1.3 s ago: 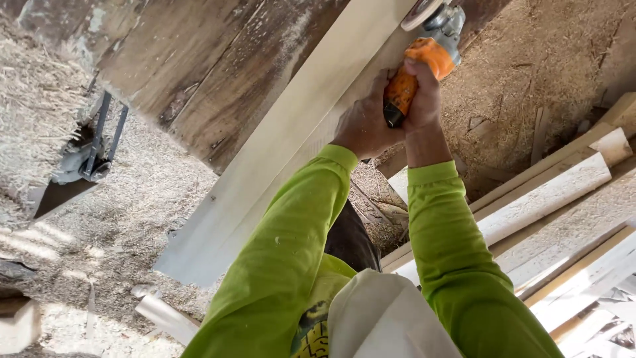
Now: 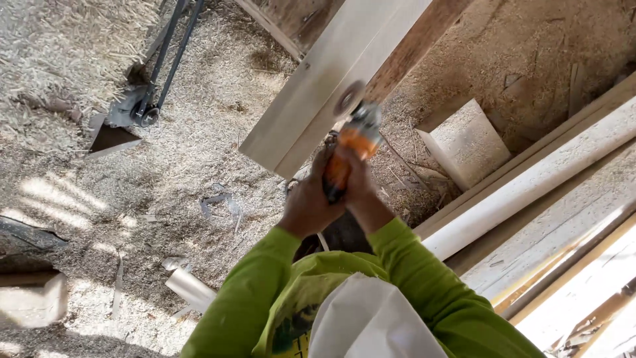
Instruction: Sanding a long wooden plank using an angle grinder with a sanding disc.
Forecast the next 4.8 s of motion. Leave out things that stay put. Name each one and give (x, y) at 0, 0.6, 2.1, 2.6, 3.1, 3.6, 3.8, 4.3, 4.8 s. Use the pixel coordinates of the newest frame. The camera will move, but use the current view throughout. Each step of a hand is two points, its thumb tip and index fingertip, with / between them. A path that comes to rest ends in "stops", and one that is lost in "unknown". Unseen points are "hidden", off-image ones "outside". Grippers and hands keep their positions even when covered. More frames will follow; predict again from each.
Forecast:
orange and black angle grinder: (350, 145) (382, 81) (329, 148) (264, 250) (407, 186) outside outside outside outside
long pale wooden plank: (333, 80) (333, 80) (333, 80) (333, 80) (333, 80) (333, 80) (333, 80) outside outside
left hand: (346, 202)/(325, 149) (370, 141)/(352, 85) (318, 204)/(301, 152) (258, 309)/(235, 260) (388, 241)/(386, 183) (632, 173)/outside outside outside outside
right hand: (342, 150)/(333, 145) (372, 85)/(366, 82) (321, 147)/(319, 141) (255, 249)/(254, 246) (395, 181)/(392, 174) (630, 110)/(611, 102) outside outside outside

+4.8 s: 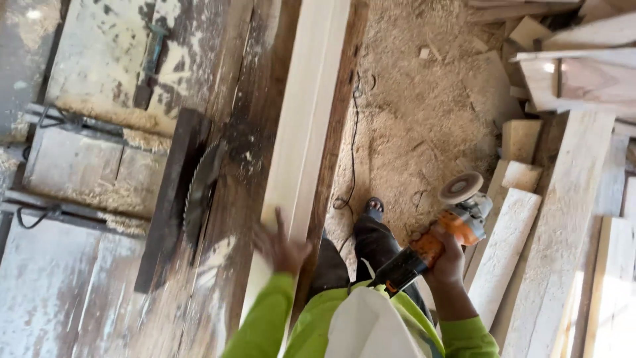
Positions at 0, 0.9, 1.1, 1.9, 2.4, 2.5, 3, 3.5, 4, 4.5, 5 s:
orange and black angle grinder: (439, 237) outside outside outside outside outside (368, 60) (375, 70) outside (357, 88) (338, 221)
long pale wooden plank: (296, 159) (338, 55) (340, 41) (343, 34) (343, 47) (342, 50) (334, 86) (304, 217) stops
left hand: (310, 239)/(277, 206) (310, 44)/(285, 50) (309, 40)/(285, 46) (309, 35)/(287, 44) (308, 43)/(285, 53) (308, 43)/(285, 55) (299, 62)/(287, 57) (389, 102)/(355, 74) (395, 27)/(361, 1) (370, 119)/(337, 93) (348, 262)/(320, 230)
right hand: (441, 231)/(434, 224) outside outside outside outside outside (362, 50)/(360, 57) (368, 79)/(360, 82) outside/(370, 0) (351, 89)/(348, 90) (335, 225)/(330, 224)

